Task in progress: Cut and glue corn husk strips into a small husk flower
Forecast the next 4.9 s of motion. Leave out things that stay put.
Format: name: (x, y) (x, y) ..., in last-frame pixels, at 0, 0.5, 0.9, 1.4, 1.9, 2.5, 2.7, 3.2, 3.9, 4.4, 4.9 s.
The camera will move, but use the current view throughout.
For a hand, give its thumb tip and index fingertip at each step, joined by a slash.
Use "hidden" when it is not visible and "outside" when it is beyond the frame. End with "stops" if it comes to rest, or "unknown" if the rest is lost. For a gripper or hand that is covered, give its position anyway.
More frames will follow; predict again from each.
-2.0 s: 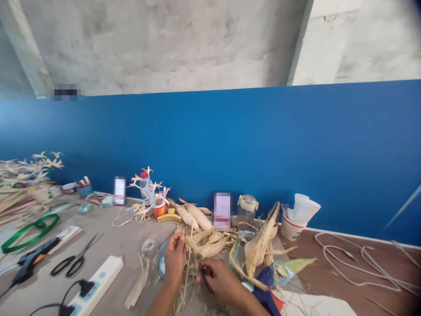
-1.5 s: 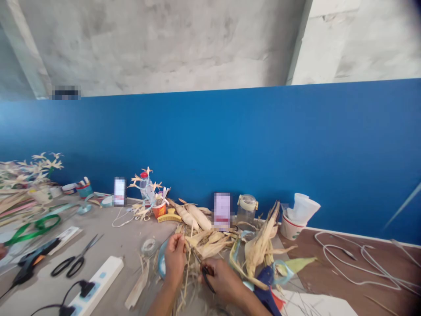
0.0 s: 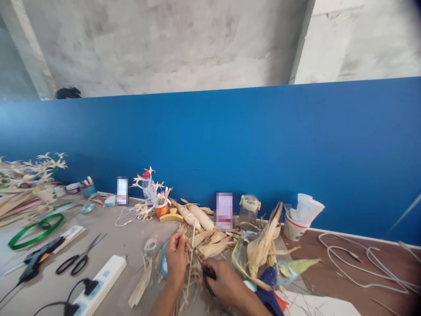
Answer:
black-handled scissors: (205, 267) (208, 263) (209, 265) (214, 271) (224, 271) stops
small corn husk piece: hidden hidden hidden hidden (201, 251) (203, 249) (203, 253) (206, 248) (206, 247) (210, 247) (212, 241)
left hand: (186, 233)/(185, 237) (186, 233)/(185, 237) (188, 234)/(188, 237) (192, 238)/(190, 238) (201, 244)/(197, 243) (202, 245)/(198, 246) (202, 246)/(200, 247) (205, 247)/(203, 249) (201, 242)/(197, 243) (206, 246)/(203, 247) (205, 247)/(205, 248)
right hand: (205, 281)/(204, 281) (210, 270)/(205, 271) (214, 280)/(210, 265) (214, 286)/(211, 260) (208, 254)/(203, 255) (206, 256)/(206, 261) (206, 257)/(207, 261) (215, 249)/(212, 253) (212, 248)/(210, 255) (217, 247)/(217, 253) (220, 240)/(218, 247)

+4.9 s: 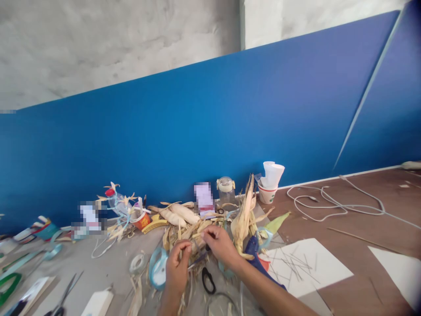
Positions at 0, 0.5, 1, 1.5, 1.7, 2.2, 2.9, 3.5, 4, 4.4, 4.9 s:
long thin corn husk strip: hidden hidden hidden hidden hidden hidden hidden (185, 278) (189, 237) (205, 222) (202, 243)
small corn husk piece: (197, 237) (193, 248) (192, 241) (192, 241) (194, 242) (190, 245) (193, 245) (163, 230) (163, 233) (175, 236) (182, 239)
left hand: (190, 245)/(192, 245) (196, 248)/(198, 247) (193, 245)/(195, 242) (188, 243)/(189, 244) (186, 243)/(187, 243) (187, 244)/(188, 245) (191, 245)/(192, 246) (162, 230)/(162, 231) (161, 234)/(162, 235) (175, 234)/(177, 234) (182, 238)/(183, 237)
right hand: (203, 233)/(203, 240) (197, 246)/(198, 253) (196, 239)/(195, 244) (197, 240)/(198, 248) (202, 241)/(201, 248) (197, 244)/(193, 238) (197, 241)/(197, 240) (183, 250)/(179, 237) (186, 232)/(182, 231) (198, 221)/(195, 217) (199, 246)/(190, 246)

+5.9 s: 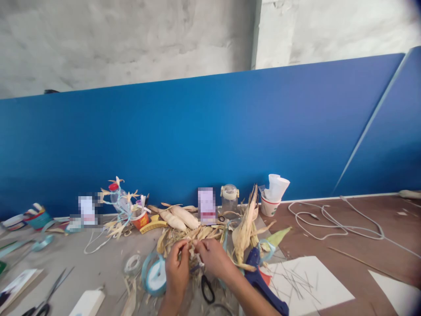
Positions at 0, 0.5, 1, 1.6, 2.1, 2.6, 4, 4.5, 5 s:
long thin corn husk strip: (202, 250) (203, 253) (203, 253) (203, 253) (203, 254) (225, 255) (202, 252) (204, 257) (236, 271)
small corn husk piece: (189, 243) (193, 245) (184, 242) (193, 244) (194, 245) (175, 240) (192, 243) (196, 250) (185, 244)
left hand: (187, 245)/(188, 243) (190, 250)/(194, 247) (182, 244)/(182, 242) (191, 249)/(193, 248) (190, 251)/(195, 248) (172, 238)/(171, 238) (190, 246)/(192, 245) (192, 250)/(196, 250) (184, 246)/(185, 246)
right hand: (196, 241)/(196, 258) (198, 243)/(202, 264) unknown

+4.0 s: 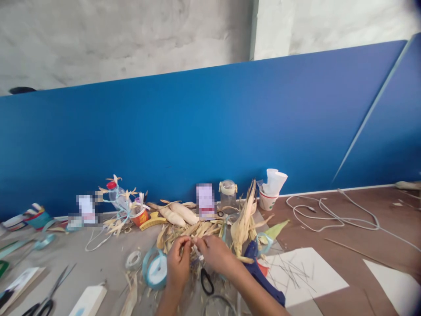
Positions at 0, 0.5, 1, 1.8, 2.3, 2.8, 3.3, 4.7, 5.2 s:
long thin corn husk strip: (201, 247) (203, 252) (234, 264) (214, 258) (229, 262) (216, 256) (222, 260) (229, 271) (228, 271)
small corn husk piece: (191, 239) (194, 245) (184, 240) (192, 240) (191, 239) (195, 239) (198, 240) (202, 246) (201, 245)
left hand: (189, 241)/(191, 240) (191, 245)/(195, 245) (183, 242)/(184, 242) (191, 241)/(192, 243) (192, 237)/(192, 243) (194, 239)/(194, 243) (198, 243)/(197, 247) (206, 251)/(203, 257) (206, 251)/(202, 257)
right hand: (197, 238)/(198, 253) (197, 239)/(204, 263) (208, 227)/(219, 249) (199, 234)/(206, 258) (207, 229)/(207, 222) (199, 237)/(201, 241) (202, 237)/(203, 238) (208, 247)/(204, 248) (206, 247)/(203, 246)

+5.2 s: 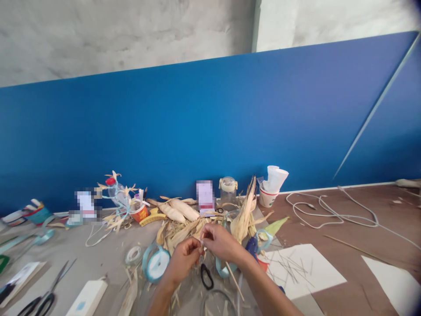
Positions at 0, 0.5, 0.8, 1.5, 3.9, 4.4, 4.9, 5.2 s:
long thin corn husk strip: (228, 266) (228, 266) (226, 262) (228, 267) (218, 273) (209, 237) (213, 234) (212, 233)
small corn husk piece: (201, 241) (199, 237) (199, 237) (199, 239) (193, 236) (186, 234) stops
right hand: (206, 243)/(202, 242) (204, 242)/(199, 232) (206, 237)/(203, 229) (204, 239)/(199, 231) (203, 256)/(204, 250) (189, 240)/(191, 245) (190, 243)/(191, 250) (190, 242)/(192, 249)

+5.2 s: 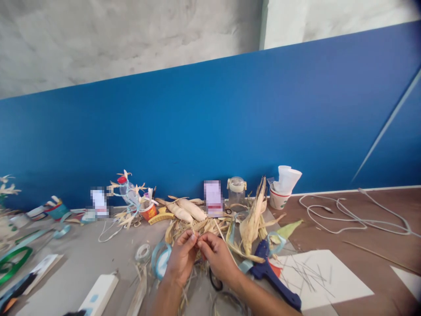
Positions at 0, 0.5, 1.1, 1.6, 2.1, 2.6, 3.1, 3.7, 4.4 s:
long thin corn husk strip: (221, 233) (220, 232) (220, 233) (220, 232) (226, 246) (232, 261) stops
right hand: (198, 241)/(200, 249) (199, 239)/(201, 248) (200, 239)/(201, 247) (200, 239)/(202, 248) (210, 228)/(207, 241) (220, 216)/(220, 218) (222, 247)/(218, 247) (231, 239)/(227, 240) (263, 259)/(264, 258)

